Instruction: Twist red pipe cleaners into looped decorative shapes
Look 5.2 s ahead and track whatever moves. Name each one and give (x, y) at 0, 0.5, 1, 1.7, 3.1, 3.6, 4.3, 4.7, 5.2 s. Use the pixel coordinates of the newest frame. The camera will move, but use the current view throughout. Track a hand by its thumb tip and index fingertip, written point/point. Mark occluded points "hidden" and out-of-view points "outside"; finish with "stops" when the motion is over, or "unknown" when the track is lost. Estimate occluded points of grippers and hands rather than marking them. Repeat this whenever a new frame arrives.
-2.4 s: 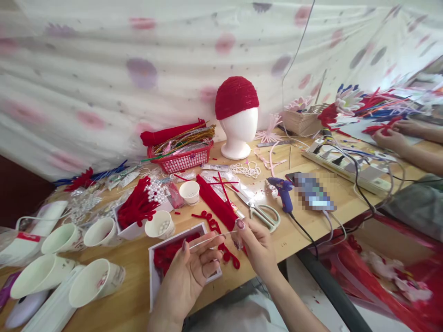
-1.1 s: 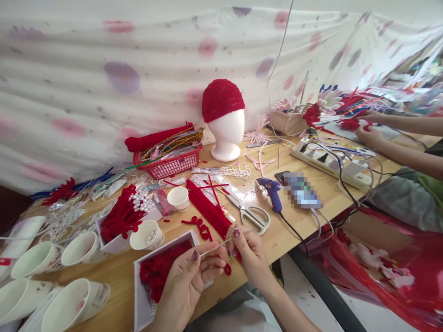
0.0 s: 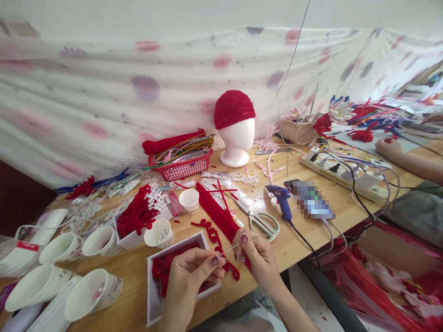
thin white wire strands: (230, 248) (219, 241) (217, 238) (220, 235) (228, 235) (230, 239) (221, 246) (220, 243) (218, 252)
left hand: (219, 254)/(216, 256) (207, 247)/(208, 245) (200, 243)/(202, 243) (196, 238)/(196, 243) (210, 240)/(207, 237) (215, 244)/(211, 243) (205, 247)/(206, 250) (206, 246)/(206, 247) (204, 257)/(205, 255)
right hand: (240, 234)/(238, 263) (232, 233)/(227, 257) (224, 233)/(216, 250) (233, 230)/(223, 248) (239, 228)/(229, 251) (240, 229)/(231, 252) (228, 236)/(225, 263) (226, 236)/(222, 260) (223, 241)/(218, 265)

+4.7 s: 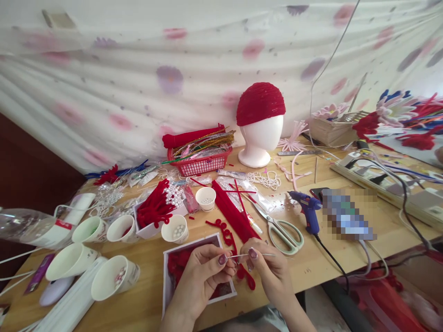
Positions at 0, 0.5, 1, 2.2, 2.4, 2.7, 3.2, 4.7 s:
thin white wire strands: (242, 255) (240, 264) (238, 257) (232, 255) (234, 256) (235, 258) (258, 275) (254, 262)
left hand: (228, 257)/(226, 256) (225, 269)/(225, 264) (224, 260)/(225, 260) (208, 256)/(206, 255) (209, 257)/(206, 257) (214, 260)/(208, 256) (231, 268)/(226, 273) (225, 261)/(227, 263)
right hand: (250, 248)/(243, 273) (246, 254)/(238, 278) (244, 251)/(233, 269) (344, 242)/(370, 232) unknown

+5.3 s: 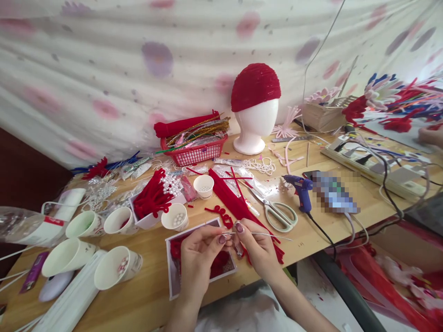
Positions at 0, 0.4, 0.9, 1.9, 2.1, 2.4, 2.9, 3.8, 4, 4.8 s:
thin white wire strands: (249, 233) (244, 236) (242, 241) (248, 208) (241, 203) hidden hidden hidden hidden hidden
shallow white box of red pieces and beads: (198, 255) (198, 255) (198, 255) (193, 254) (189, 255) (187, 254) (184, 261) stops
single red pipe cleaner: hidden hidden hidden hidden hidden (281, 215) (258, 167) (238, 184) (213, 189) (226, 224)
left hand: (224, 233)/(223, 231) (215, 234)/(221, 237) (226, 234)/(235, 237) (208, 269)/(204, 223) (202, 268)/(199, 223) (204, 272)/(199, 222) (237, 259)/(246, 247) (201, 219)/(205, 210) (208, 220)/(223, 216) (218, 237)/(226, 251)
right hand: (237, 223)/(239, 250) (234, 226)/(234, 250) (250, 240)/(237, 233) (254, 208)/(250, 213) (246, 203)/(242, 209) (270, 199)/(270, 207) (255, 167)/(255, 172) (248, 199)/(245, 204) (246, 221)/(236, 228) (241, 232)/(228, 240)

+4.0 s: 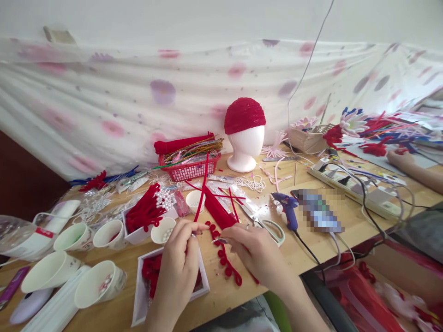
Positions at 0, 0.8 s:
single red pipe cleaner: (201, 203) (211, 237)
left hand: (194, 232)/(208, 229) (203, 250)/(209, 265)
right hand: (230, 235)/(220, 242) (224, 245)/(212, 253)

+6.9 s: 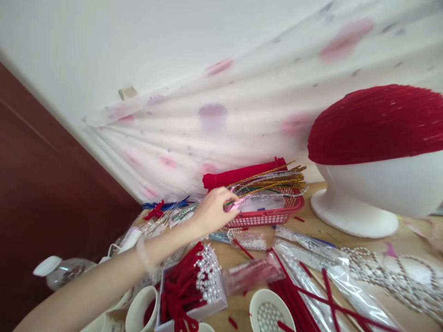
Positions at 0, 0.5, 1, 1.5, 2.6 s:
single red pipe cleaner: hidden hidden (332, 207) (297, 191) (313, 210)
bunch of gold and silver tinsel stems: (260, 184) (255, 172) (253, 175) (254, 176) (260, 189)
red plastic basket: (262, 210) (262, 210) (262, 210) (253, 213) (265, 232)
left hand: (236, 209)/(239, 203) (235, 185)/(242, 167) (236, 185)/(238, 171) (237, 189)/(240, 173) (248, 213)/(255, 203)

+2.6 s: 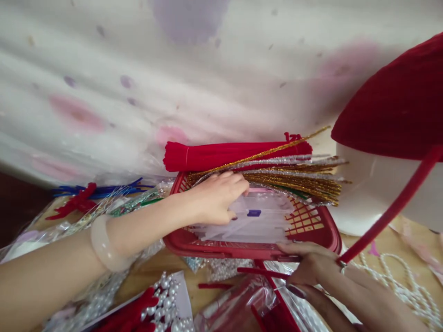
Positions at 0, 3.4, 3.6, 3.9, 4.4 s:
red plastic basket: (253, 235) (253, 320) stops

